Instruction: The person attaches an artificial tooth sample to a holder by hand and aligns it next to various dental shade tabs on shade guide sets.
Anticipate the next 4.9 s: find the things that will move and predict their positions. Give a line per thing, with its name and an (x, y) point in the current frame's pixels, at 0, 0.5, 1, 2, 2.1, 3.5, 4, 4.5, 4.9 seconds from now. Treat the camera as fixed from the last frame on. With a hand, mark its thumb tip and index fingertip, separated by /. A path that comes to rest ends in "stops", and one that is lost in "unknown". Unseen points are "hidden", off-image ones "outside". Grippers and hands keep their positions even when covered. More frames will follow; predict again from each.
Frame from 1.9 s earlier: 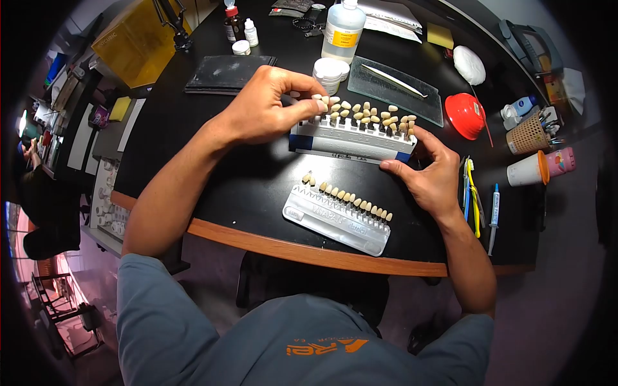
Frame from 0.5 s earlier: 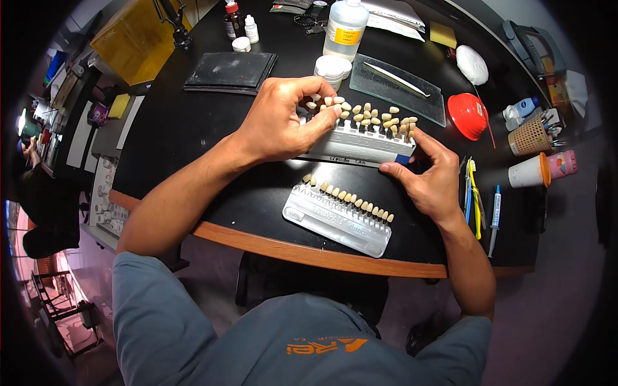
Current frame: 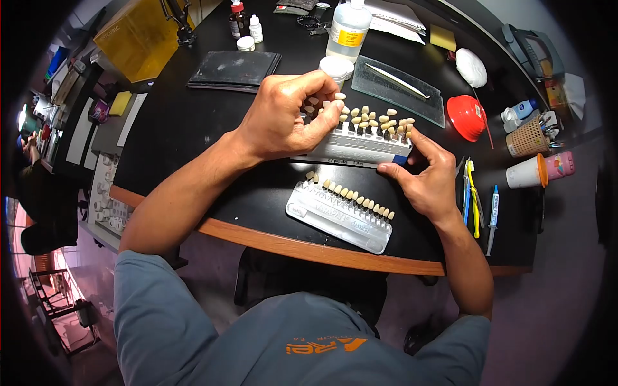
three-tooth shade tab holder: (331, 104) (333, 98) (330, 94) (326, 65) (341, 96) (373, 166) (381, 163) (385, 160) (389, 161)
left hand: (339, 104)/(331, 101) (339, 97)/(332, 93) (338, 92)/(332, 91) (336, 68)/(330, 72) (346, 92)/(340, 97) (354, 158)/(364, 151) (357, 158)/(361, 150) (344, 159)/(360, 158) (351, 167)/(369, 160)
right hand: (380, 169)/(401, 124) (379, 169)/(401, 125) (379, 168)/(402, 123) (385, 160)/(409, 118) (392, 157)/(420, 115) (379, 185)/(376, 177) (386, 174)/(382, 168) (391, 171)/(387, 166) (392, 170)/(388, 167)

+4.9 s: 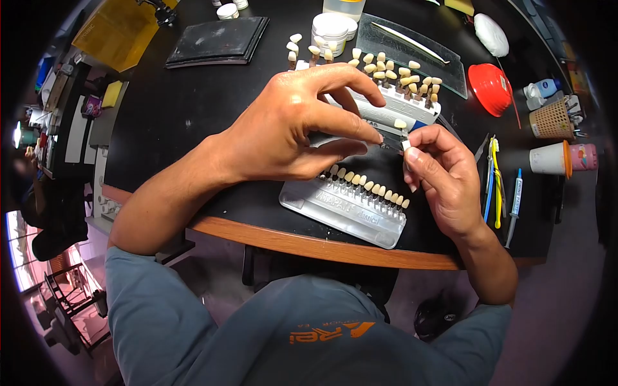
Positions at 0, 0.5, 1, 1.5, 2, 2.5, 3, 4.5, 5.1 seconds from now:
three-tooth shade tab holder: (404, 141) (408, 140) (397, 151) (403, 144) (401, 146) (396, 147) (387, 155) (381, 164) (380, 165)
left hand: (355, 148)/(378, 140) (348, 155)/(372, 147) (354, 126)/(372, 115) (354, 129)/(369, 111) (356, 138)/(366, 123) (360, 139)/(371, 122) (361, 127)/(366, 116) (363, 150)/(383, 120) (359, 158)/(365, 143)
right hand: (408, 151)/(403, 146) (412, 148)/(408, 142) (398, 166)/(403, 150) (400, 162)/(408, 148) (398, 164)/(407, 152) (397, 170)/(390, 156) (396, 171)/(382, 153) (394, 177)/(378, 162) (393, 179)/(377, 164)

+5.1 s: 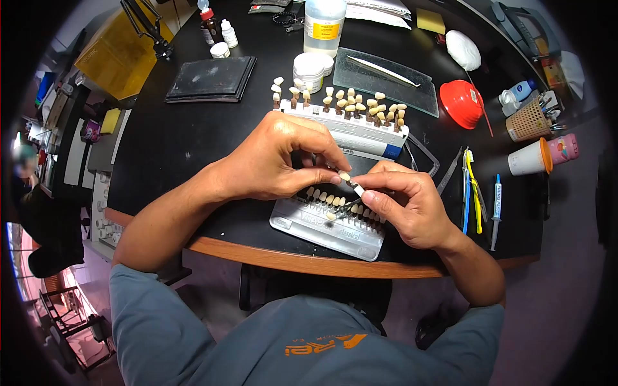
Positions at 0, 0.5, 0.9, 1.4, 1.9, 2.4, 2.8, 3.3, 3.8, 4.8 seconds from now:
three-tooth shade tab holder: (354, 186) (357, 185) (355, 188) (355, 185) (381, 163) (381, 171) (386, 169) (377, 181) (354, 222) (351, 223)
single tooth shade tab: hidden hidden hidden hidden hidden hidden hidden (290, 180) (298, 197) (308, 187)
left hand: (335, 182)/(339, 169) (333, 167)/(339, 150) (338, 184)/(351, 164) (337, 179)/(350, 154) (336, 176)/(342, 152) (338, 172)/(339, 157) (334, 173)/(341, 150) (282, 173)/(287, 167) (292, 191)/(293, 181) (304, 185)/(300, 178)
right hand: (367, 197)/(353, 185) (369, 196)/(355, 185) (366, 198)/(353, 186) (367, 198)/(354, 185) (384, 174)/(382, 162) (374, 185)/(372, 173) (376, 179)/(379, 170) (367, 194)/(372, 185) (351, 233)/(354, 223) (352, 234)/(352, 214)

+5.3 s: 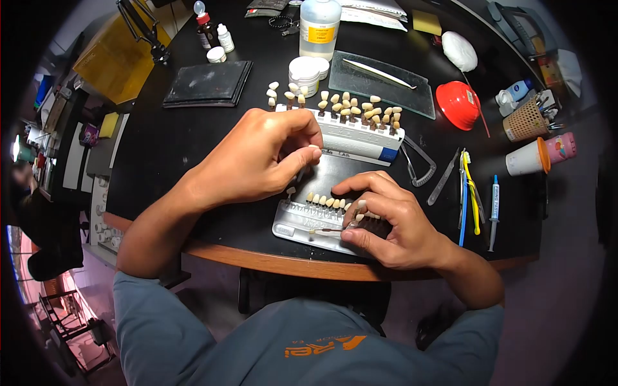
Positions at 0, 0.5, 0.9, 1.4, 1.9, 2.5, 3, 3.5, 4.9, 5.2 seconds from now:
three-tooth shade tab holder: (351, 221) (385, 169) (380, 167) (381, 168) (381, 168) (380, 169) (379, 170) (378, 172) stops
single tooth shade tab: (301, 174) (329, 169) (332, 176) (332, 177) (331, 175) stops
left hand: (314, 152)/(309, 147) (331, 172)/(337, 162) (330, 176)/(335, 173) (331, 176)/(336, 173) (333, 175)/(337, 171) (327, 173)/(336, 167) (327, 175)/(336, 168) (328, 175)/(335, 170) (327, 170)/(336, 163) (327, 169)/(336, 163)
right hand: (349, 235)/(356, 221) (376, 180)/(375, 175) (374, 181)/(372, 177) (375, 180)/(374, 178) (374, 181)/(373, 176) (372, 180)/(374, 176) (373, 181)/(374, 177) (372, 182)/(374, 181) (369, 188)/(377, 187) (369, 187)/(376, 188)

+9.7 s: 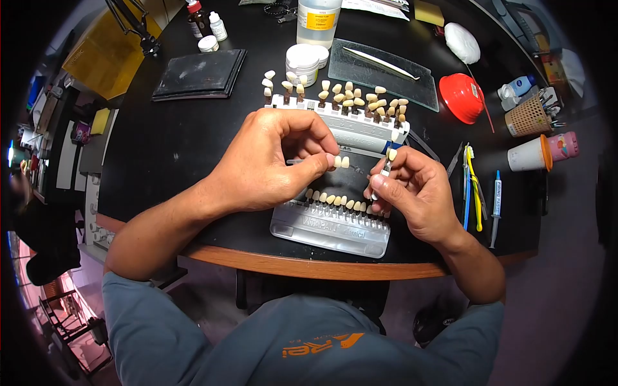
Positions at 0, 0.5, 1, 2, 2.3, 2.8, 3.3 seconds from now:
three-tooth shade tab holder: (385, 168) (390, 183) (371, 186) (388, 172) (396, 158) stops
single tooth shade tab: (337, 161) (352, 171) (361, 191) (345, 165) (329, 166) (321, 158) (332, 153)
left hand: (331, 160)/(331, 154) (346, 172)/(344, 163) (352, 195)/(349, 189) (329, 170)/(331, 163) (317, 168)/(317, 160) (310, 161)/(308, 154) (323, 153)/(312, 163)
right hand: (375, 180)/(380, 179) (375, 194)/(381, 188) (360, 203)/(369, 200) (380, 182)/(384, 185) (388, 164)/(390, 165) (387, 167)/(387, 162) (382, 169)/(385, 171)

